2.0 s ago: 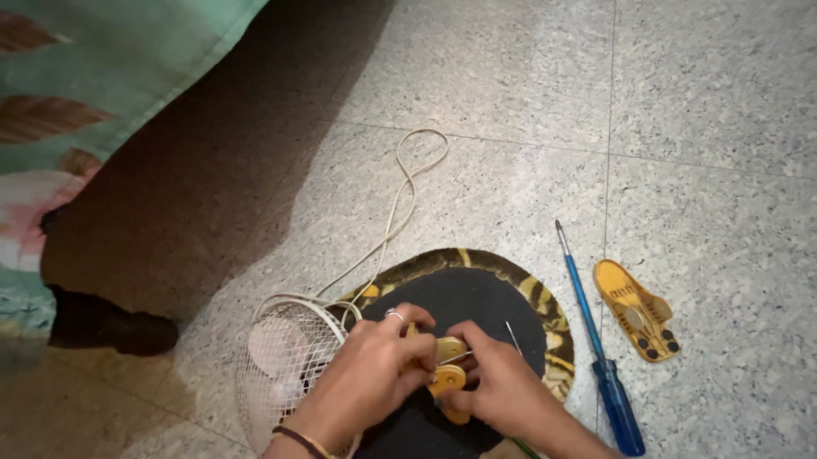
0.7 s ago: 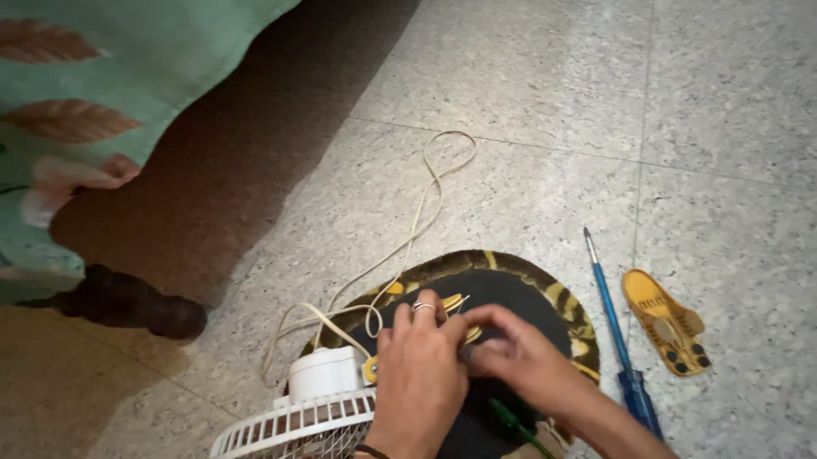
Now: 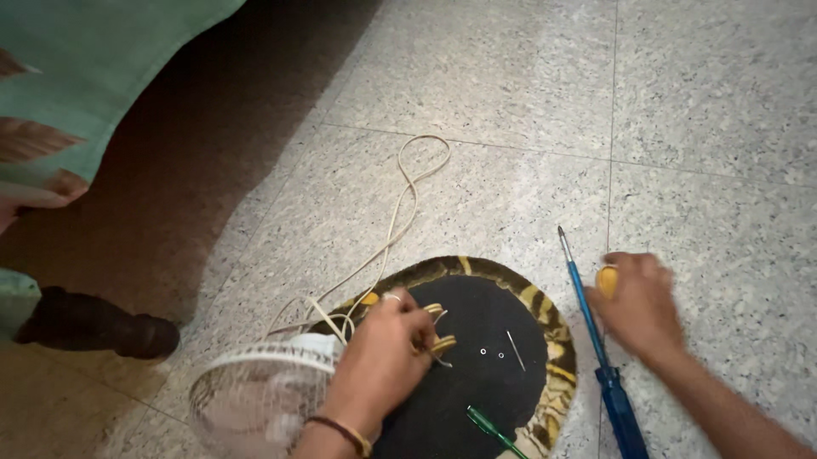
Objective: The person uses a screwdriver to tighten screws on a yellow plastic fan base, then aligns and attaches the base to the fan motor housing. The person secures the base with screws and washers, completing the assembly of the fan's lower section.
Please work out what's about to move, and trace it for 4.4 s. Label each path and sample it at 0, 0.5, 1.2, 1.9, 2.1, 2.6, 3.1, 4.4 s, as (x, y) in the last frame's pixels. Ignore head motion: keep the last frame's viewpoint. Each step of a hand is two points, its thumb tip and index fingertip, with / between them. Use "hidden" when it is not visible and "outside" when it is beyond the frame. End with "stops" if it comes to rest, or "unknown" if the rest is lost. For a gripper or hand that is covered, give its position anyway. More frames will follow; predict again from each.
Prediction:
small white fan with yellow mount: (274, 395) (285, 368) (282, 372) (287, 374) (288, 375) (291, 376) (289, 369) (284, 362)
yellow plastic clamp jaw: (610, 287) (637, 278) (457, 339) (473, 335) (472, 337) (464, 346) (457, 342) (449, 341)
left hand: (430, 351)/(424, 344) (424, 374)/(422, 359) (432, 372)/(421, 354) (433, 373)/(425, 357) (433, 372)/(427, 355) (438, 372)/(428, 353) (431, 358)/(424, 344) (429, 348)/(417, 332)
right hand: (583, 294)/(606, 265) (617, 274)/(662, 227) (486, 360)/(495, 345) (497, 369)/(474, 311) (495, 372)/(473, 313) (489, 380)/(460, 319) (469, 364)/(449, 309) (455, 355)/(446, 303)

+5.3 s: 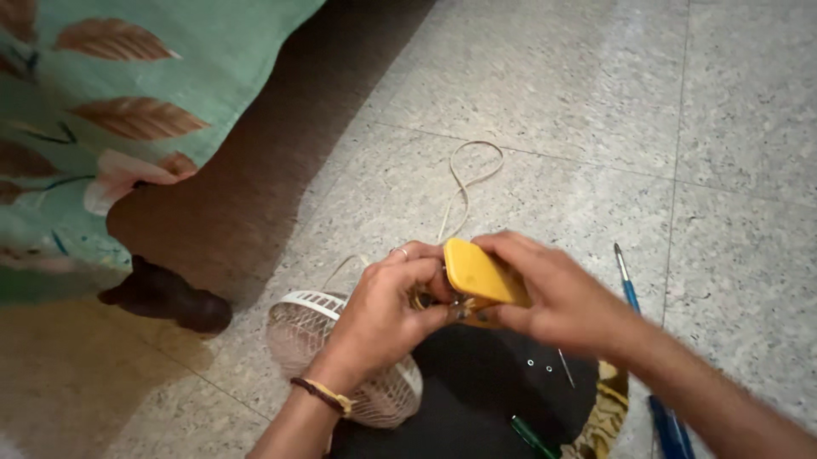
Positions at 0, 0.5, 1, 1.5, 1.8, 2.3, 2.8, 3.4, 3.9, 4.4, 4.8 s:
small white fan with yellow mount: (334, 351) (343, 411) (388, 449) (391, 456) (385, 454) (340, 343) (375, 337) (380, 336) (384, 324) stops
yellow plastic clamp jaw: (483, 277) (547, 419) (586, 383) (583, 392) (573, 384) (523, 319) (556, 374) (558, 384) (552, 390) stops
metal wire spring: hidden hidden hidden hidden hidden (490, 306) (530, 340) (538, 346) stops
left hand: (450, 314)/(440, 300) (498, 430)/(495, 415) (576, 457)/(568, 454) outside (548, 455)/(544, 454) (482, 337)/(476, 322) (516, 353)/(517, 346) (525, 359)/(524, 352) (532, 354)/(524, 351) (526, 344)/(522, 342) (516, 353)/(524, 337)
right hand: (497, 314)/(470, 251) (569, 419)/(541, 348) (593, 423)/(590, 398) (593, 429)/(603, 394) (584, 425)/(577, 376) (524, 359)/(534, 295) (532, 395)/(540, 356) (531, 409)/(530, 352) (535, 408)/(528, 352) (541, 404)/(526, 353) (554, 349)/(543, 332)

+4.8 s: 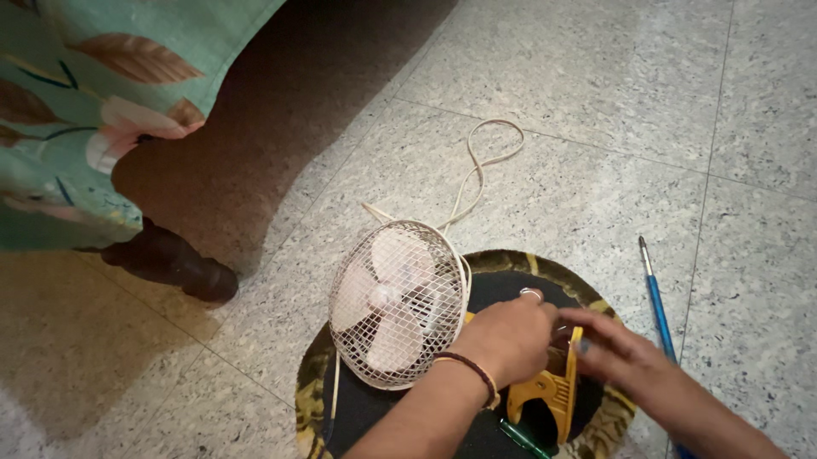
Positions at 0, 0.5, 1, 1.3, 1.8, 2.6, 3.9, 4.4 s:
small white fan with yellow mount: (397, 303) (403, 303) (398, 305) (399, 303) (396, 299) (375, 287) (374, 285) (382, 281)
yellow plastic clamp jaw: (568, 382) (573, 393) (563, 398) (563, 394) (566, 370) (530, 381) (547, 298) (555, 293)
long thin metal bolt: hidden hidden hidden hidden hidden (578, 342) (523, 418) (570, 350)
left hand: (537, 343)/(545, 327) (554, 341)/(555, 335) (544, 355)/(544, 332) (532, 405)/(535, 333) (534, 386)/(528, 310) (488, 392)/(499, 316) (507, 306)/(518, 261) (524, 312)/(528, 279)
right hand: (577, 342)/(564, 324) (571, 322)/(574, 330) (561, 325)/(563, 331) (590, 396)/(572, 366) (578, 354)/(553, 332) (570, 359)/(578, 353) (538, 411)/(535, 403) (568, 362)/(574, 357)

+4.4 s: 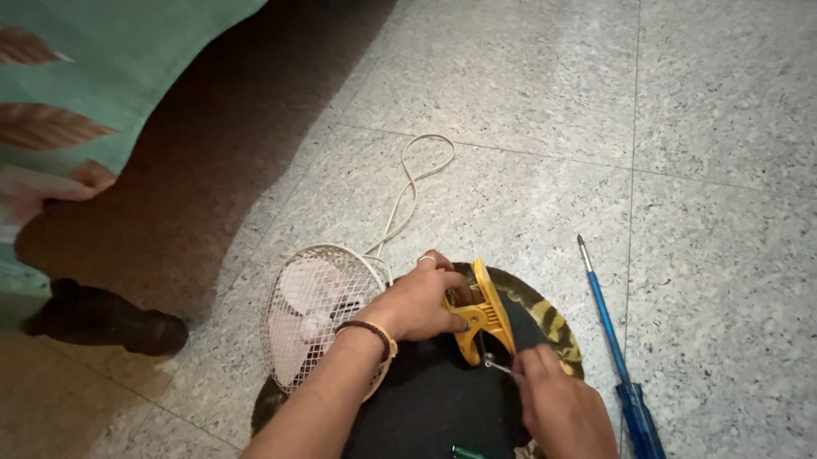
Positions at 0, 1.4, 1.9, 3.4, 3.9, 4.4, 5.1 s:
yellow plastic clamp jaw: (493, 307) (489, 300) (488, 299) (492, 318) (495, 322) stops
long thin metal bolt: (500, 367) (492, 334) hidden (476, 350) (476, 354) (479, 353) (481, 361)
left hand: (465, 331)/(468, 297) (455, 306)/(460, 294) (464, 297)/(466, 287) (465, 306)/(461, 297) (472, 314)/(461, 306) (471, 313)/(462, 311) (467, 305)/(461, 304)
right hand: (518, 373)/(523, 367) (500, 342)/(508, 338) (496, 342)/(504, 341) (480, 381)/(475, 361) (478, 377)/(478, 362) (485, 377)/(479, 357) (489, 381)/(482, 364)

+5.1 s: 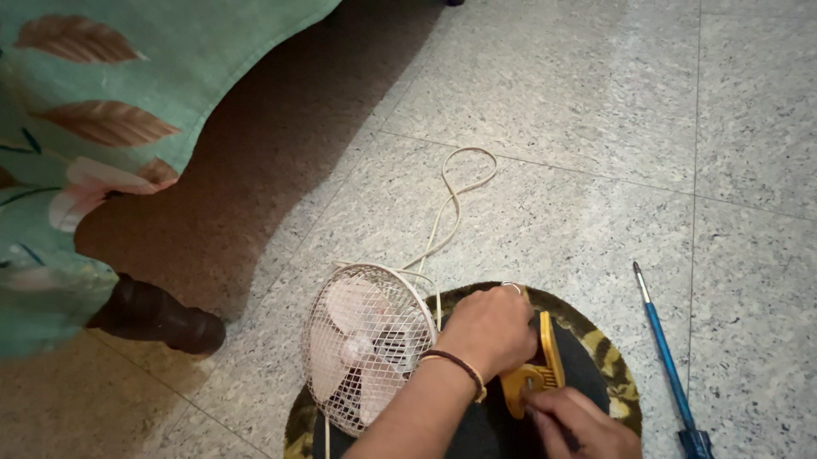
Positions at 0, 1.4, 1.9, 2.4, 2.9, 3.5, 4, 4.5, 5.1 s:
small white fan with yellow mount: (366, 344) (368, 338) (368, 340) (369, 340) (366, 340) (364, 336) (364, 337) (364, 334) (336, 367)
yellow plastic clamp jaw: (550, 354) (547, 342) (549, 346) (551, 356) (548, 357) (547, 364) (547, 364) (546, 364) (519, 294)
long thin metal bolt: (530, 388) (528, 377) (529, 383) (528, 381) (526, 382) (523, 389) (523, 387) (523, 386) (511, 334)
left hand: (521, 328)/(513, 326) (521, 321)/(525, 317) (531, 331)/(522, 328) (532, 337)/(520, 339) (530, 333)/(532, 303) (516, 339)/(530, 331) (506, 345)/(519, 339) (506, 345)/(512, 337) (485, 306)/(485, 293)
right hand: (538, 411)/(531, 392) (531, 397)/(530, 379) (530, 400)/(539, 388) (531, 392)/(560, 331) (531, 391)/(557, 321) (527, 396)/(555, 325) (527, 397)/(552, 324) (520, 395)/(546, 320) (518, 347)/(544, 324)

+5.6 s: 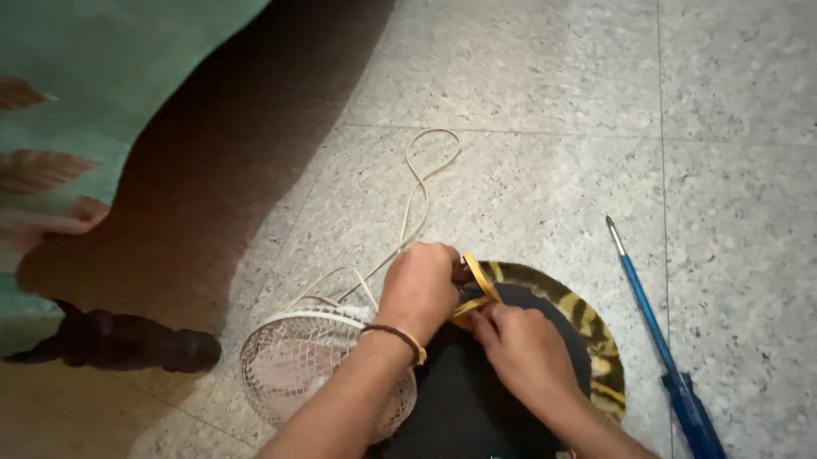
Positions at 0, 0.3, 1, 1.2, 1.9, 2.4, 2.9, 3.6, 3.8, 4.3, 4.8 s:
small white fan with yellow mount: (317, 374) (325, 369) (332, 361) (329, 358) (328, 361) stops
yellow plastic clamp jaw: (481, 280) (485, 282) (482, 283) (481, 282) (484, 290) (485, 291) (487, 294) (489, 298) stops
left hand: (450, 282)/(456, 274) (453, 283)/(463, 269) (462, 291)/(459, 269) (464, 280)/(456, 272) (459, 286)/(453, 283) (469, 293)/(458, 277) (463, 293)/(462, 279) (447, 303)/(463, 277) stops
right hand: (476, 315)/(489, 328) (479, 315)/(493, 338) (476, 314)/(480, 345) (472, 309)/(478, 347) (472, 324)/(485, 338) (470, 327)/(484, 343) (474, 326)/(487, 343) (472, 337)/(488, 346) (473, 339)/(488, 348) stops

